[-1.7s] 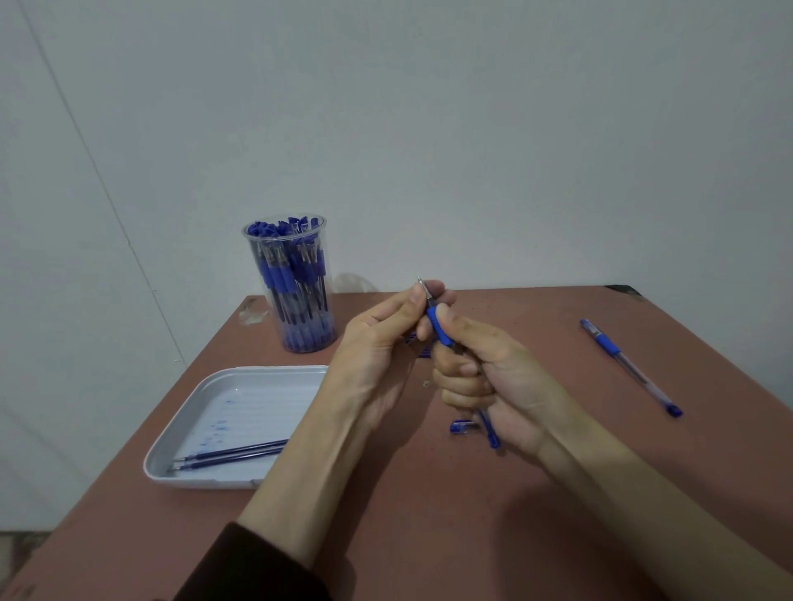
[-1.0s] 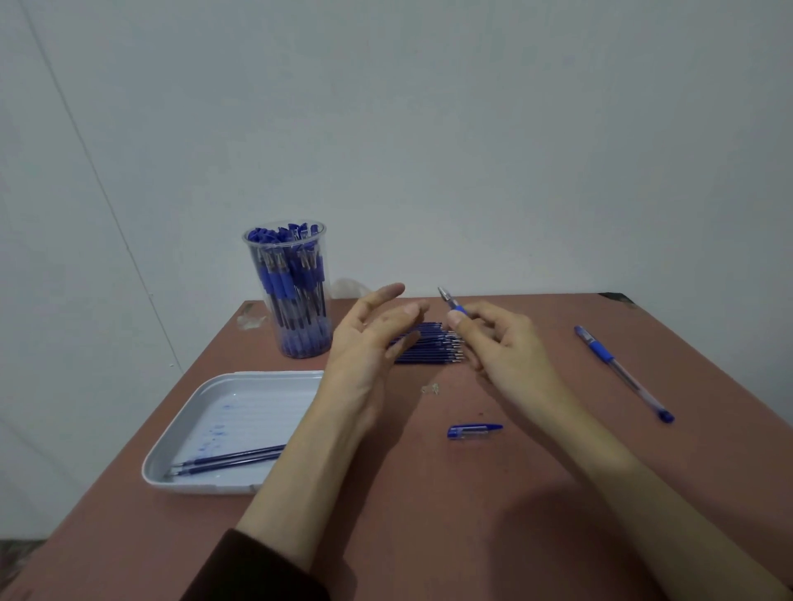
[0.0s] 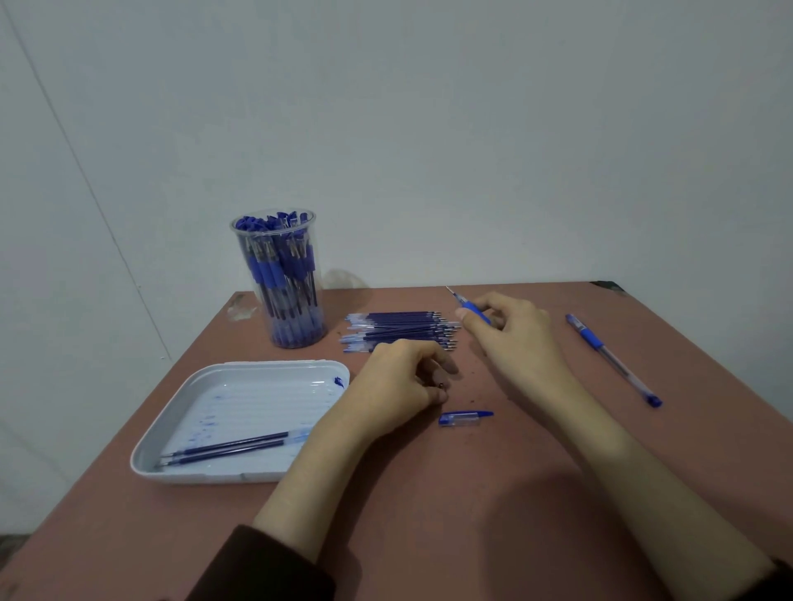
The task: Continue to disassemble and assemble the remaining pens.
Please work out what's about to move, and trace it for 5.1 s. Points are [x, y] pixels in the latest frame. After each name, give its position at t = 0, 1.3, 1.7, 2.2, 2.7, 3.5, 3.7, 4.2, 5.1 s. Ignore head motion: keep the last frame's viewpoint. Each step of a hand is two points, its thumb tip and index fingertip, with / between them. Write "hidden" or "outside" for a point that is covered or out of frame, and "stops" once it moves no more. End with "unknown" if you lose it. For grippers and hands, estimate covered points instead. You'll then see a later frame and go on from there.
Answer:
clear pen with blue grip: [489, 322] [479, 335] [481, 329] [477, 334] [444, 355] [466, 328] [468, 330] [464, 339] [487, 314]
blue ink refill: [454, 294] [342, 272] [402, 300] [405, 313] hidden hidden hidden hidden hidden
blue ink refill: [235, 442] [235, 442] [235, 442] [235, 442] [235, 442] [347, 328] [376, 327] [383, 332] [493, 303]
left hand: [445, 394]/[461, 373] [322, 254]/[319, 230] [394, 299]/[409, 294] [384, 310]/[408, 310] [284, 427]/[292, 412] [354, 331]/[362, 321] [370, 333]/[373, 318] [376, 334]/[377, 318] [452, 381]/[463, 364]
right hand: [460, 306]/[457, 317] [439, 329]/[437, 333] [445, 320]/[450, 331] [444, 324]/[445, 328] [413, 356]/[418, 364] [444, 323]/[428, 317] [446, 329]/[429, 321] [437, 336]/[421, 329] [486, 277]/[468, 264]

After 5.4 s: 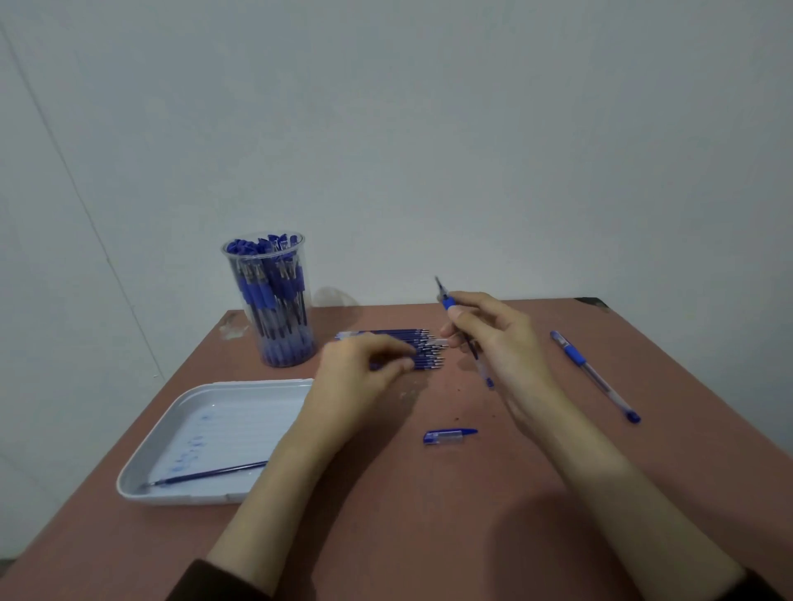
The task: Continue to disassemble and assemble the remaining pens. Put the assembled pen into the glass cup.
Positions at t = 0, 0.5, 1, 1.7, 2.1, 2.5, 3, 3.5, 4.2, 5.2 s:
clear pen with blue grip: [467, 337] [436, 345] [428, 350] [437, 365] [436, 365] [433, 381] [471, 352] [462, 344] [446, 355] [331, 217]
clear pen cap with blue clip: [449, 435] [449, 435] [449, 435] [449, 435] [449, 435] [449, 435] [450, 435] [376, 338] [387, 355] [329, 156]
small metal pen tip cone: hidden [388, 326] [393, 330] [392, 314] [389, 318] [391, 321] [441, 297] [411, 337] hidden hidden
left hand: [411, 358]/[416, 349] [389, 329]/[392, 317] [398, 336]/[383, 296] [403, 318]/[407, 316] [398, 323]/[407, 323] [397, 327]/[413, 328] [460, 419]/[456, 400] [390, 347]/[387, 331] [405, 365]/[403, 343] [278, 273]/[217, 223]
right hand: [451, 308]/[439, 298] [420, 343]/[409, 335] [415, 339]/[397, 348] [411, 330]/[392, 341] [410, 332]/[394, 344] [410, 344]/[386, 354] [456, 318]/[433, 324] [432, 341]/[420, 335] [425, 351]/[417, 315] [325, 206]/[327, 186]

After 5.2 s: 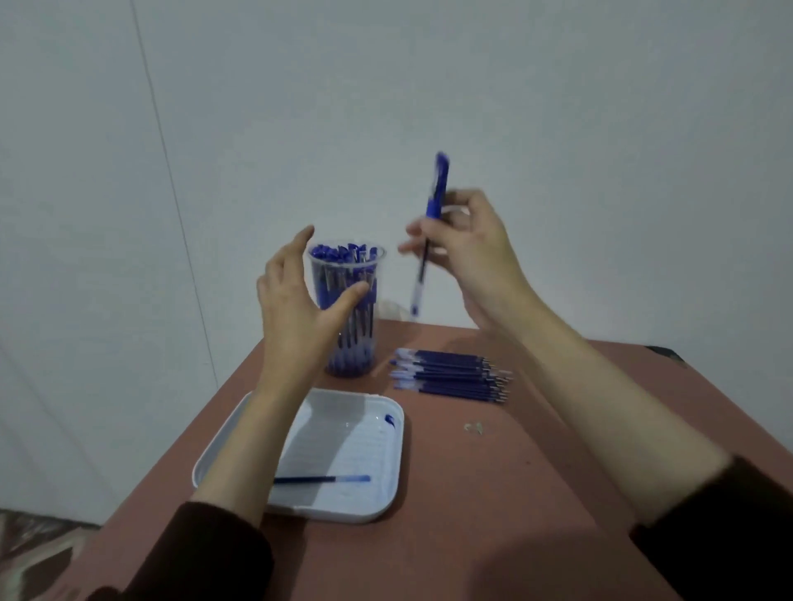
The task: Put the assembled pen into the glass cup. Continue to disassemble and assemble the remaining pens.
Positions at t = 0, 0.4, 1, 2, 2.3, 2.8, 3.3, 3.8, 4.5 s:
clear pen with blue grip: [429, 235] [366, 222] [351, 290] hidden hidden hidden hidden hidden hidden
clear pen with blue grip: hidden hidden hidden [662, 410] [590, 402] [555, 422] [560, 400] [541, 435] [539, 421]
clear pen cap with blue clip: [440, 175] [371, 168] hidden hidden hidden hidden hidden hidden hidden
clear pen cap with blue clip: hidden hidden hidden [621, 388] [497, 365] [453, 389] [506, 472] stops
small metal pen tip cone: hidden hidden hidden hidden hidden hidden [495, 352] [471, 346] [471, 345]
left hand: [362, 283]/[311, 227] [362, 298]/[315, 236] [359, 297]/[313, 236] [514, 401]/[531, 379] [473, 380]/[474, 342] [472, 388]/[472, 375] [501, 460]/[502, 453] [477, 361]/[495, 354] [462, 341]/[457, 317]
right hand: [423, 224]/[432, 204] [367, 213]/[374, 160] [349, 246]/[345, 255] [647, 403]/[631, 408] [506, 374]/[490, 367] [474, 391]/[463, 376] [506, 372]/[498, 361] [483, 372]/[466, 387] [476, 366]/[467, 368]

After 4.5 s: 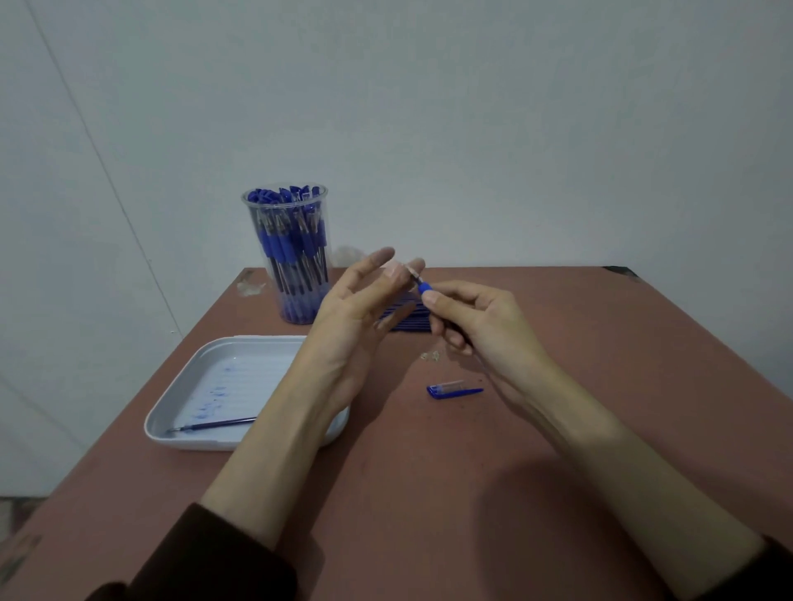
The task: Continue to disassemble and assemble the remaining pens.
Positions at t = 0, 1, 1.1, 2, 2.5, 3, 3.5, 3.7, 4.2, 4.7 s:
clear pen with blue grip: [449, 321] [457, 317] [461, 314] [464, 304] [447, 312] [450, 316] [480, 305] [482, 306] [481, 307] [438, 336]
small metal pen tip cone: [411, 273] [392, 293] [379, 277] [426, 373] stops
blue ink refill: hidden hidden hidden [428, 271] [415, 293] [396, 288] [376, 234] [413, 274] [410, 291] hidden
left hand: [400, 268]/[399, 248] [386, 280]/[394, 271] [376, 276]/[382, 269] [423, 297]/[424, 286] [407, 290]/[414, 282] [399, 295]/[395, 270] [380, 237]/[387, 215] [415, 274]/[422, 261] [405, 291]/[411, 282] [297, 422]/[294, 403]
right hand: [423, 294]/[413, 297] [425, 310]/[415, 300] [429, 307]/[420, 297] [439, 290]/[434, 286] [419, 309]/[413, 302] [419, 316]/[415, 310] [448, 302]/[446, 294] [449, 304]/[448, 300] [451, 305]/[448, 300] [411, 338]/[406, 337]

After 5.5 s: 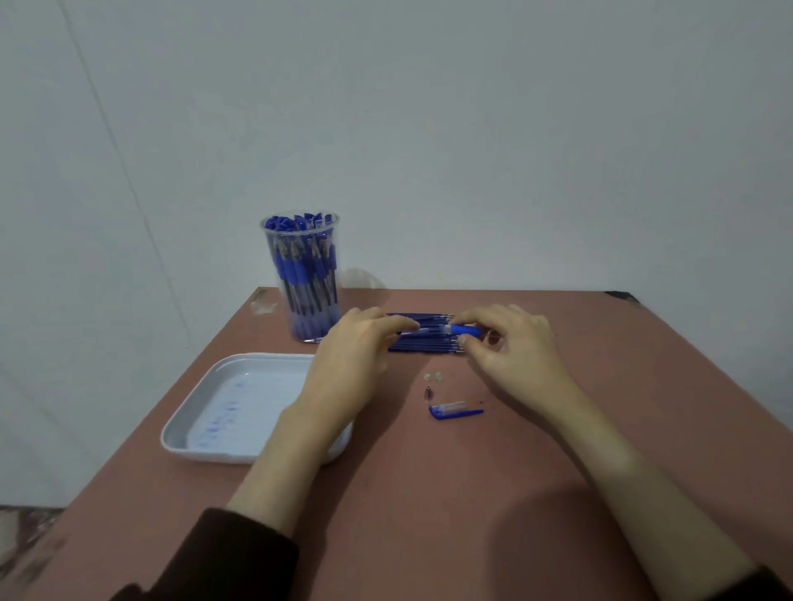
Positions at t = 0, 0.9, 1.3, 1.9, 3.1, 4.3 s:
clear pen with blue grip: [487, 333] [474, 344] [493, 323] [494, 326] [462, 341] [473, 349]
small metal pen tip cone: [429, 394] [429, 394] hidden hidden [425, 291] [444, 291]
blue ink refill: [378, 333] [393, 333] [477, 243] [492, 321] hidden hidden
left hand: [389, 329]/[416, 316] [409, 332]/[425, 322] [445, 335]/[450, 328] [433, 339]/[440, 321] [425, 298]/[438, 300] [442, 310]/[447, 298]
right hand: [460, 333]/[447, 326] [445, 344]/[432, 332] [483, 296]/[472, 285] [473, 302]/[464, 292] [443, 311]/[424, 325] [455, 312]/[435, 325]

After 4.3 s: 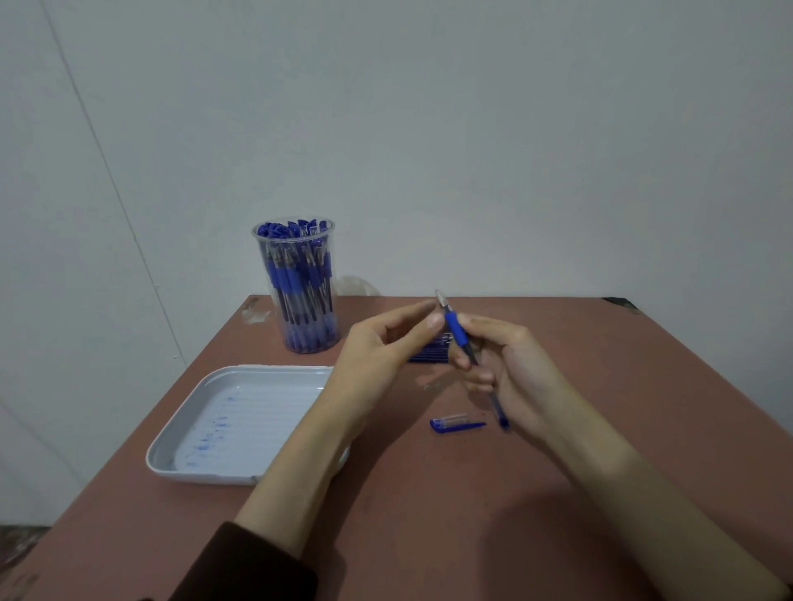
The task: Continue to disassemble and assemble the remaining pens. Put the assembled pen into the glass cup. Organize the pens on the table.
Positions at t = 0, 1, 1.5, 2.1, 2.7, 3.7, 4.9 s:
clear pen with blue grip: [473, 361] [483, 345] [470, 346] [386, 240] [308, 234] hidden hidden
clear pen cap with blue clip: [456, 424] [397, 347] [407, 346] [367, 185] [298, 177] hidden hidden
small metal pen tip cone: [442, 301] [429, 346] hidden hidden hidden hidden hidden
left hand: [440, 320]/[445, 308] [421, 347]/[424, 331] [428, 351]/[428, 336] [310, 248]/[271, 209] [321, 263]/[248, 203] [320, 264]/[316, 215] [363, 340]/[377, 338]
right hand: [453, 322]/[433, 336] [452, 349]/[436, 344] [439, 347]/[429, 345] [377, 229]/[376, 214] [303, 205]/[289, 158] [369, 290]/[364, 286] [386, 353]/[390, 320]

